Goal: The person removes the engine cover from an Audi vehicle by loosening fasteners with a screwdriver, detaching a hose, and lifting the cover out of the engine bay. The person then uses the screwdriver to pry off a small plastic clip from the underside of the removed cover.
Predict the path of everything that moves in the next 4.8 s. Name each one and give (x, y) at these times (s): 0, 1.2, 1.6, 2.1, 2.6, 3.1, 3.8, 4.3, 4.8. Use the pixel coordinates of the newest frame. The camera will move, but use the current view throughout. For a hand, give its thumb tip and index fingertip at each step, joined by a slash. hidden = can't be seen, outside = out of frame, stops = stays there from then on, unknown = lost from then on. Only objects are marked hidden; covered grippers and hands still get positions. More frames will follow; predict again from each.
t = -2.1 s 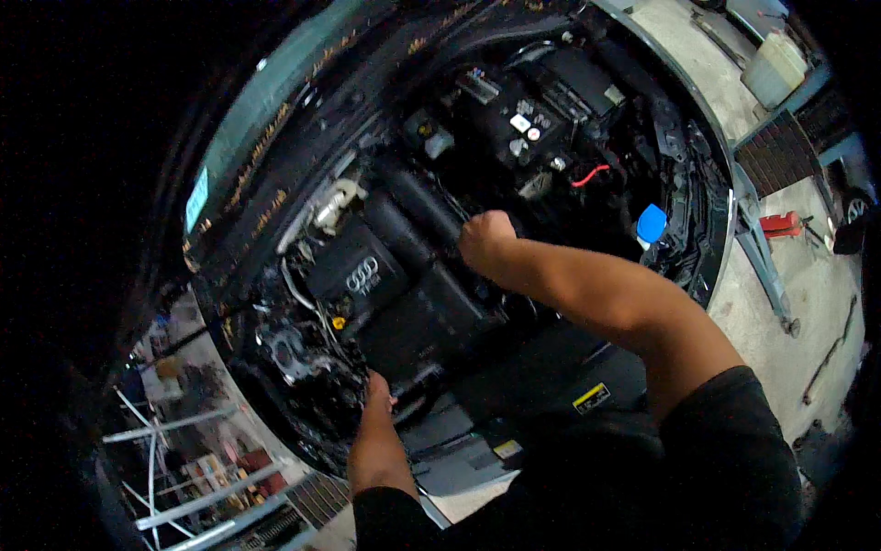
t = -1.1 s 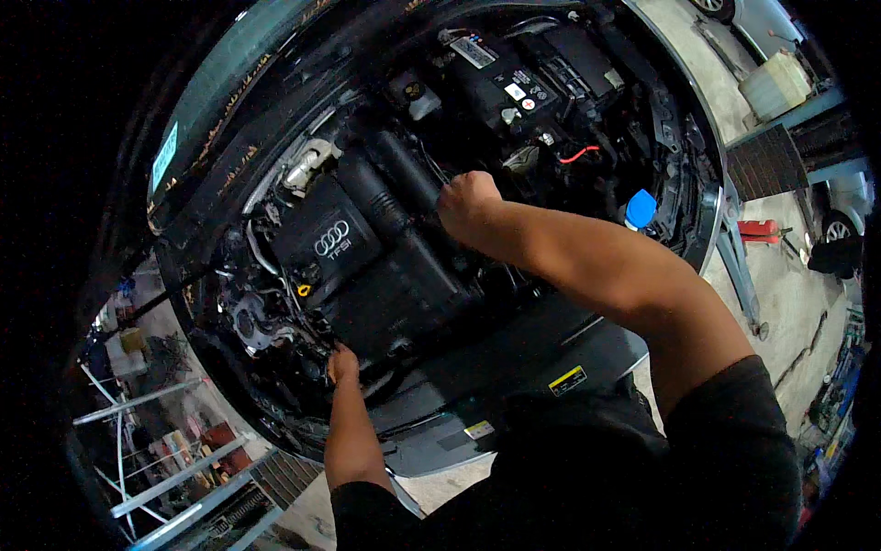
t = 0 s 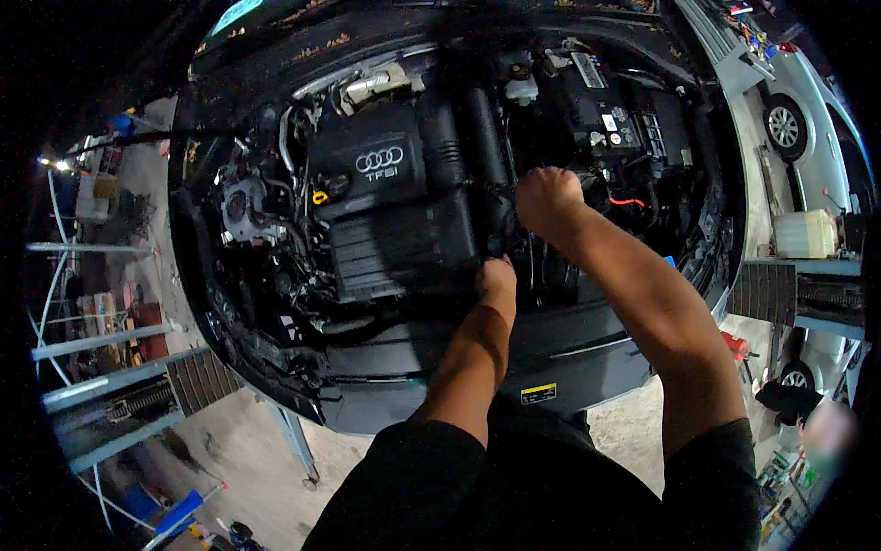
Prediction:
black ribbed air filter box: (402, 248) (413, 242) (414, 241) (409, 231) (403, 241) (421, 249) (419, 252) (412, 248) (408, 243)
metal pliers: (498, 190) (509, 192) (506, 189) (504, 185) (520, 192) (516, 205) (521, 210) (516, 209) (504, 204)
left hand: (506, 258)/(493, 267) (509, 257)/(500, 264) (505, 260)/(498, 262) (499, 257)/(494, 253) (460, 240)/(460, 230) (357, 219)/(334, 251) (358, 221)/(339, 246) (353, 210)/(350, 222) (348, 206)/(342, 219)
right hand: (534, 206)/(537, 198) (536, 212)/(540, 206) (531, 219)/(536, 210) (529, 205)/(532, 198) (546, 210)/(551, 206) (543, 224)/(547, 226) (547, 231)/(550, 224) (537, 232)/(541, 224) (528, 228)/(529, 227)

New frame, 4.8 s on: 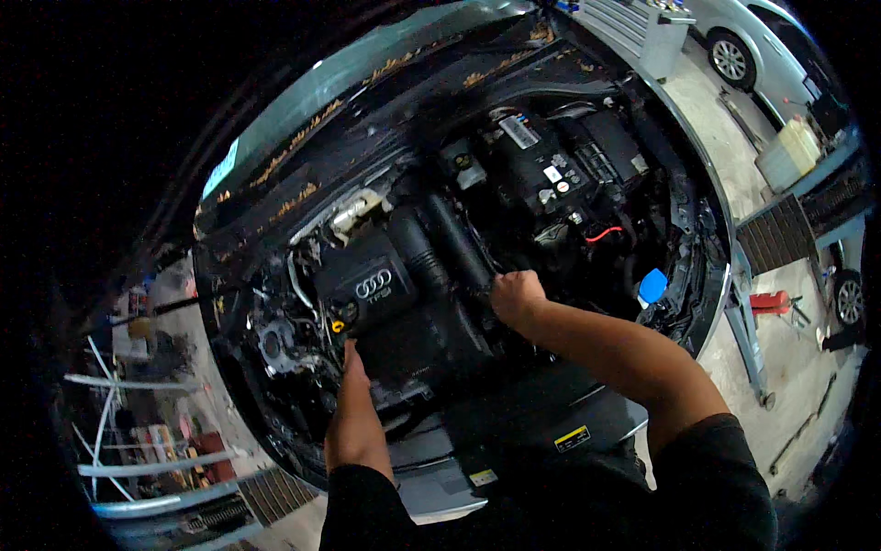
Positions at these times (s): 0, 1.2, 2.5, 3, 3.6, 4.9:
black Audi TFSI engine cover: (366, 281) (366, 281) (366, 281) (366, 281) (366, 281) (348, 272)
left hand: (355, 331)/(356, 341) (361, 381)/(371, 382) (346, 369)/(322, 358) (371, 329)/(341, 281) (331, 346)/(298, 315) (314, 324)/(313, 303)
right hand: (505, 302)/(507, 300) (500, 290)/(500, 278) (512, 292)/(515, 284) (517, 286)/(521, 279) (515, 287)/(520, 279) (517, 298)/(518, 293)

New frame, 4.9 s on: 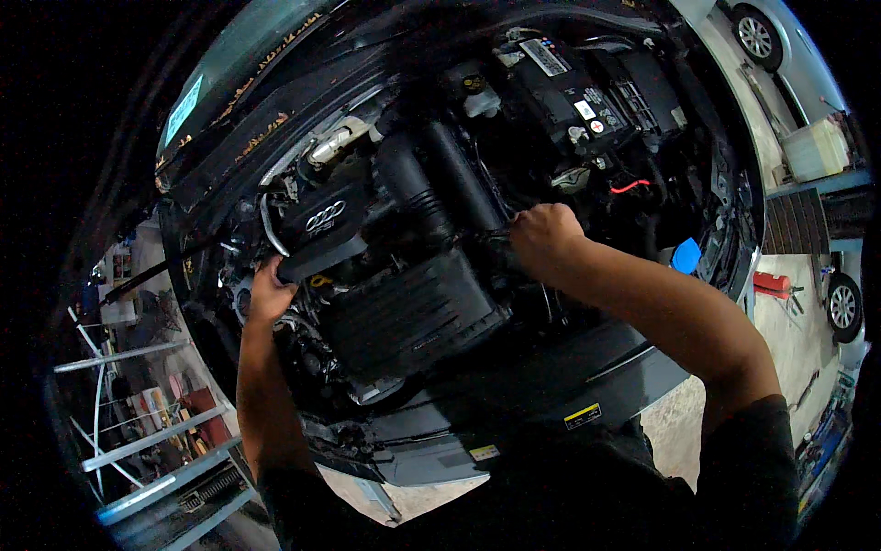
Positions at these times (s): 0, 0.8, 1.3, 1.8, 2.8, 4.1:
black Audi TFSI engine cover: (325, 223) (343, 229) stops
metal pliers: (493, 234) (488, 236) (479, 234) (487, 238) (482, 225) (464, 195)
left hand: (290, 284)/(288, 259) (320, 299)/(301, 275) (351, 352)/(338, 362) (366, 364)/(350, 371) (386, 385)/(378, 370) (415, 373)/(394, 365)
right hand: (534, 256)/(534, 249) (522, 254)/(526, 249) (521, 251)/(520, 242) (530, 256)/(526, 244) (521, 239)/(523, 227) (507, 189)/(501, 170)

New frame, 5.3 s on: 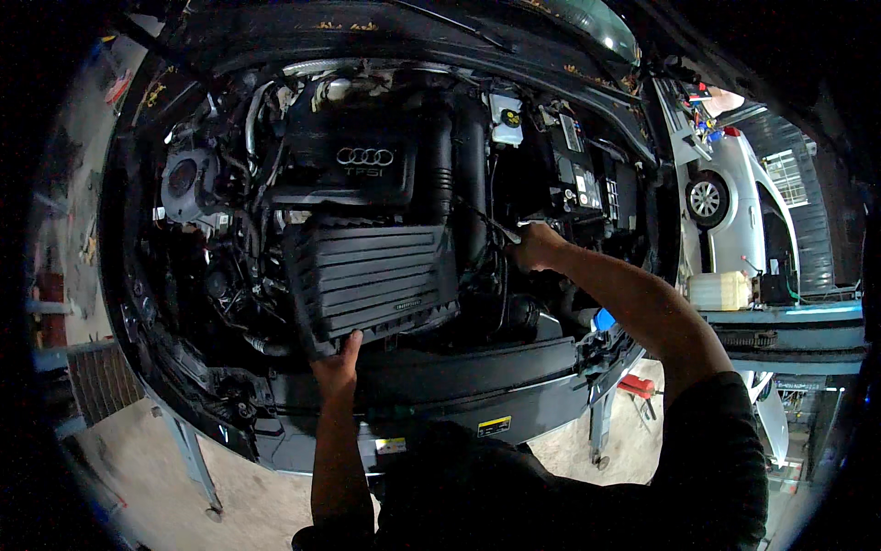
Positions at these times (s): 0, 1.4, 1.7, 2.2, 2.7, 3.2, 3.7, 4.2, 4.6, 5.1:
black ribbed air filter box: (374, 280) (364, 278) (371, 284) (378, 280) (373, 281) (374, 280) (369, 279) (361, 275) (348, 273) (341, 269)
metal pliers: (501, 230) (477, 228) (472, 221) (495, 223) (467, 224) (465, 222) (471, 219) (475, 208) (496, 191) (540, 292)
left hand: (355, 334)/(322, 314) (339, 336)/(320, 322) (352, 337)/(320, 322) (361, 334)/(325, 319) (348, 339)/(322, 323) (351, 336)/(322, 320) (345, 334)/(320, 314) (331, 330)/(310, 310) (315, 327)/(301, 318) (306, 328)/(282, 319)
right hand: (507, 257)/(523, 251) (482, 259)/(497, 253) (488, 257)/(495, 251) (507, 248)/(515, 247) (477, 262)/(487, 259) (466, 236)/(491, 260) (486, 251)/(497, 248) (500, 217)/(502, 214) (485, 199)/(486, 190) (529, 323)/(539, 311)

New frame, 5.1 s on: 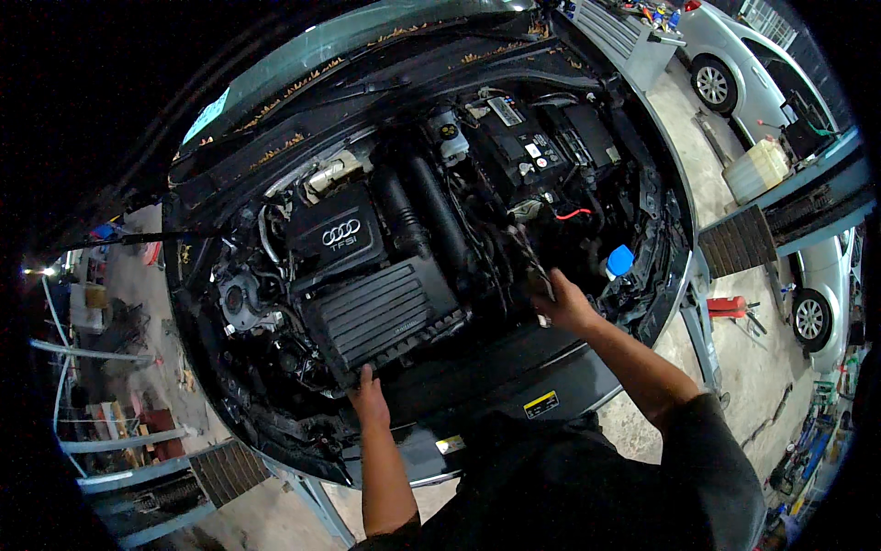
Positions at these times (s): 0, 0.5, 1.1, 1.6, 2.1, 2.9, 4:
black ribbed air filter box: (380, 314) (379, 313) (382, 311) (376, 307) (383, 305) (406, 398) (396, 400)
metal pliers: (533, 267) (558, 325) (579, 326) stops
left hand: (365, 369)/(350, 368) (345, 364)/(342, 362) (346, 347)/(353, 339) (346, 348)/(352, 344) (361, 350)/(362, 349) (365, 460)/(386, 415) (365, 434)/(381, 418)
right hand: (535, 299)/(541, 284) (572, 343)/(563, 322) (471, 317)/(486, 300) (439, 303)/(460, 300) (444, 299)/(471, 303) (489, 447)/(513, 416) (474, 418)/(471, 369)

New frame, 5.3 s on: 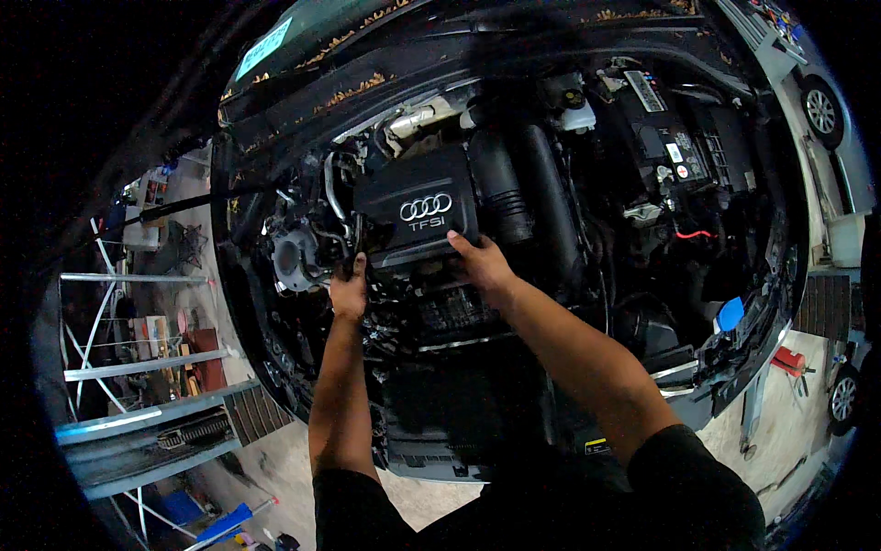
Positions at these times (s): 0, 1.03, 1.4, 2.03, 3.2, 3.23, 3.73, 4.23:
black Audi TFSI engine cover: (416, 207) (412, 207) (419, 201) (415, 211) (458, 198) (457, 197) (454, 195) (440, 198)
left hand: (365, 258)/(359, 259) (357, 249)/(355, 245) (396, 199)/(378, 220) (324, 268)/(326, 270) (389, 399)/(387, 396) (390, 402)/(387, 398) stops
right hand: (451, 234)/(456, 235) (447, 214)/(453, 216) (442, 223)/(440, 222) (468, 246)/(485, 223) (391, 202)/(389, 182) (389, 206)/(387, 186) (388, 207)/(383, 174) (377, 214)/(378, 180)

